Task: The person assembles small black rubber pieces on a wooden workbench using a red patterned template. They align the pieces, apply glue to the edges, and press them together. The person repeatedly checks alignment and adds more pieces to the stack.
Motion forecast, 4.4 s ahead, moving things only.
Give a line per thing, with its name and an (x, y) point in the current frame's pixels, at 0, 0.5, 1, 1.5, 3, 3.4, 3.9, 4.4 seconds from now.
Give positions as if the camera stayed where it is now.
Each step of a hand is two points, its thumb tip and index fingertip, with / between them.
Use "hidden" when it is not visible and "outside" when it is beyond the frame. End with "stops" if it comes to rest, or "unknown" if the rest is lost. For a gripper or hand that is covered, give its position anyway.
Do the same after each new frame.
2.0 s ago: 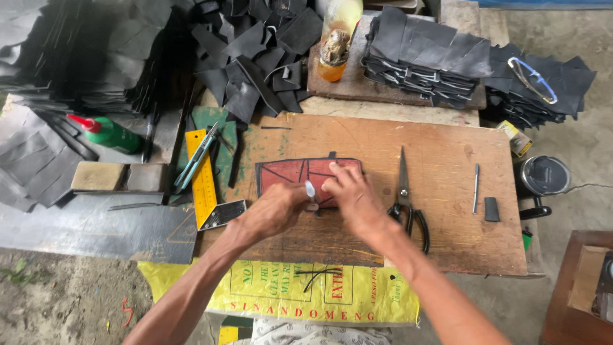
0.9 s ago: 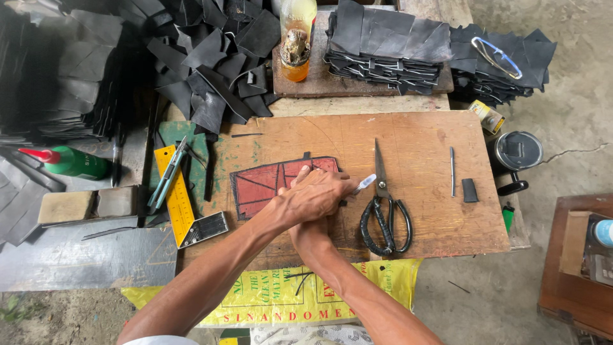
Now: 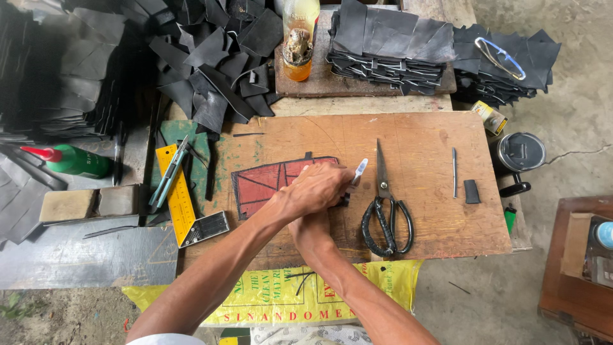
red patterned template: (286, 185) (288, 188) (286, 188) (383, 152) (416, 170) stops
silver marking pen: (356, 177) (236, 138) (234, 146) (235, 148) (227, 155) stops
black rubber patchwork panel with protruding strip: hidden hidden hidden (300, 187) (302, 191) (302, 190) (303, 192) (380, 57)
left hand: (345, 184)/(349, 181) (231, 157)/(223, 164) (234, 164)/(225, 167) (238, 164)/(225, 169) (289, 184)/(280, 165) (289, 184)/(279, 164) (285, 178)/(280, 163) (353, 26)/(354, 13)
right hand: (288, 210)/(298, 185) (312, 203)/(303, 171) (315, 205)/(306, 158) (404, 172)/(409, 156) (319, 175)/(315, 153) (321, 175)/(317, 154) (321, 165)/(321, 158) (427, 42)/(431, 21)

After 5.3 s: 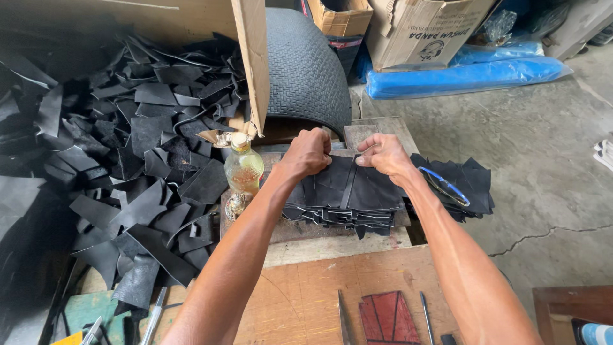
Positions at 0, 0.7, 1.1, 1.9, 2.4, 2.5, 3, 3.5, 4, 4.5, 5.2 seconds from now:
left hand: (326, 160)/(326, 154) (329, 162)/(326, 151) (346, 211)/(351, 198) (280, 323)/(264, 337) (30, 289)/(3, 281) (8, 270)/outside outside outside outside outside outside
right hand: (355, 161)/(357, 148) (366, 151)/(364, 135) (366, 217)/(371, 187) (335, 285)/(337, 280) outside outside (335, 324)/(335, 314) (331, 326)/(326, 303) (338, 325)/(331, 304) (338, 319)/(330, 300) (331, 310)/(328, 291)

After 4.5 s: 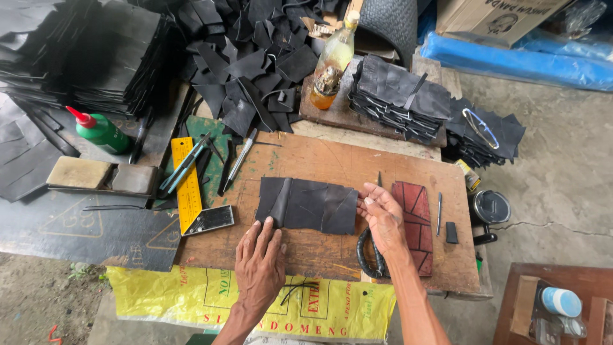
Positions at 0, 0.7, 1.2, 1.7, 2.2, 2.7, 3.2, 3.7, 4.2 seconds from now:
left hand: (281, 247)/(276, 230) (282, 248)/(282, 238) (288, 260)/(283, 240) (290, 269)/(291, 249) (286, 269)/(288, 254) (310, 272)/(320, 250) (329, 267)/(329, 244) (328, 267)/(328, 249) (326, 268)/(327, 251)
right hand: (368, 199)/(364, 187) (365, 191)/(365, 179) (366, 190)/(366, 180) (370, 191)/(370, 179) (381, 190)/(378, 179) (371, 212)/(370, 198) (369, 203)/(368, 187) (383, 211)/(382, 198) (376, 231)/(376, 218)

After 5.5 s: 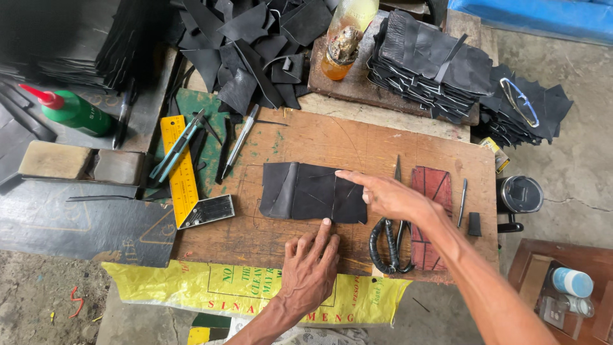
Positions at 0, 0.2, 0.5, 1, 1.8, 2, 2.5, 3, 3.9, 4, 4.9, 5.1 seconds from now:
right hand: (364, 194)/(337, 169) (361, 185)/(333, 166) (363, 190)/(337, 174) (364, 178)/(362, 177) (378, 177)/(371, 167) (378, 176)/(371, 167) (379, 177)/(371, 167) (378, 176)/(371, 167) (378, 177)/(372, 168) (378, 176)/(371, 167) (388, 200)/(388, 190) (422, 240)/(451, 219)

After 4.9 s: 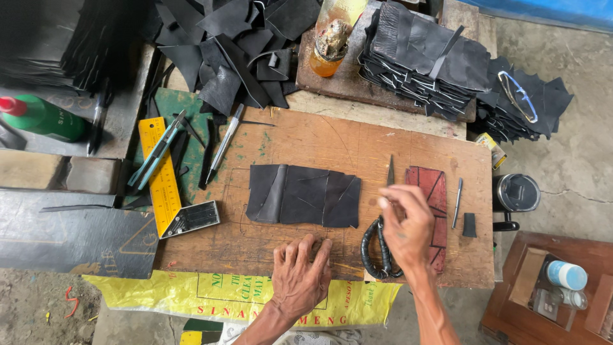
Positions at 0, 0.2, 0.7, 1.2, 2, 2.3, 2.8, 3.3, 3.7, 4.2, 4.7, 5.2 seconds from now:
red patterned template: (431, 215) (431, 215) (438, 221) (333, 228) (305, 194) stops
left hand: (324, 266)/(327, 240) (322, 265)/(327, 241) (355, 267)/(358, 241) (286, 234)/(283, 218) (272, 199)/(256, 200) (273, 198)/(258, 199) (272, 198)/(258, 196) (271, 197)/(259, 198) (272, 198)/(261, 199) (271, 196)/(260, 195) (261, 174)/(252, 177) (258, 181)/(248, 186)
right hand: (381, 201)/(382, 191) (416, 240)/(446, 220) (444, 260)/(453, 255) (387, 227)/(383, 209) (363, 204)/(360, 193) (364, 203)/(361, 193) (362, 203)/(360, 194) (362, 203)/(360, 194) (356, 205)/(359, 195) (351, 206)/(347, 189) (358, 205)/(351, 189) (358, 206)/(351, 188)

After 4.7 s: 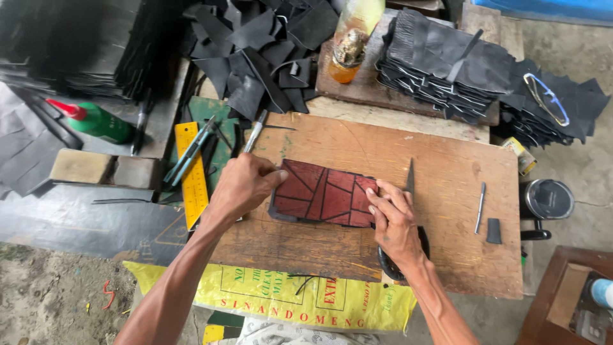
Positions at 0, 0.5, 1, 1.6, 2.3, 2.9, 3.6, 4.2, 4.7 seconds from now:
red patterned template: (325, 195) (325, 197) (324, 196) (325, 195) (326, 194) (334, 190) (452, 218) hidden hidden
black rubber patchwork panel: (321, 189) (321, 189) (321, 189) (321, 189) (321, 189) (321, 189) (323, 196) (295, 214) (37, 159)
left hand: (281, 176)/(273, 178) (279, 183)/(270, 187) (280, 183)/(267, 189) (280, 182)/(266, 185) (288, 183)/(267, 185) (302, 183)/(287, 181) (298, 193)/(275, 159) (277, 218)/(282, 212) (56, 189)/(51, 196)
right hand: (376, 208)/(369, 192) (376, 209)/(369, 191) (376, 208)/(370, 191) (365, 217)/(370, 192) (363, 217)/(370, 191) (365, 214)/(379, 175) (474, 249)/(491, 240) (279, 124)/(279, 115) (136, 83)/(123, 50)

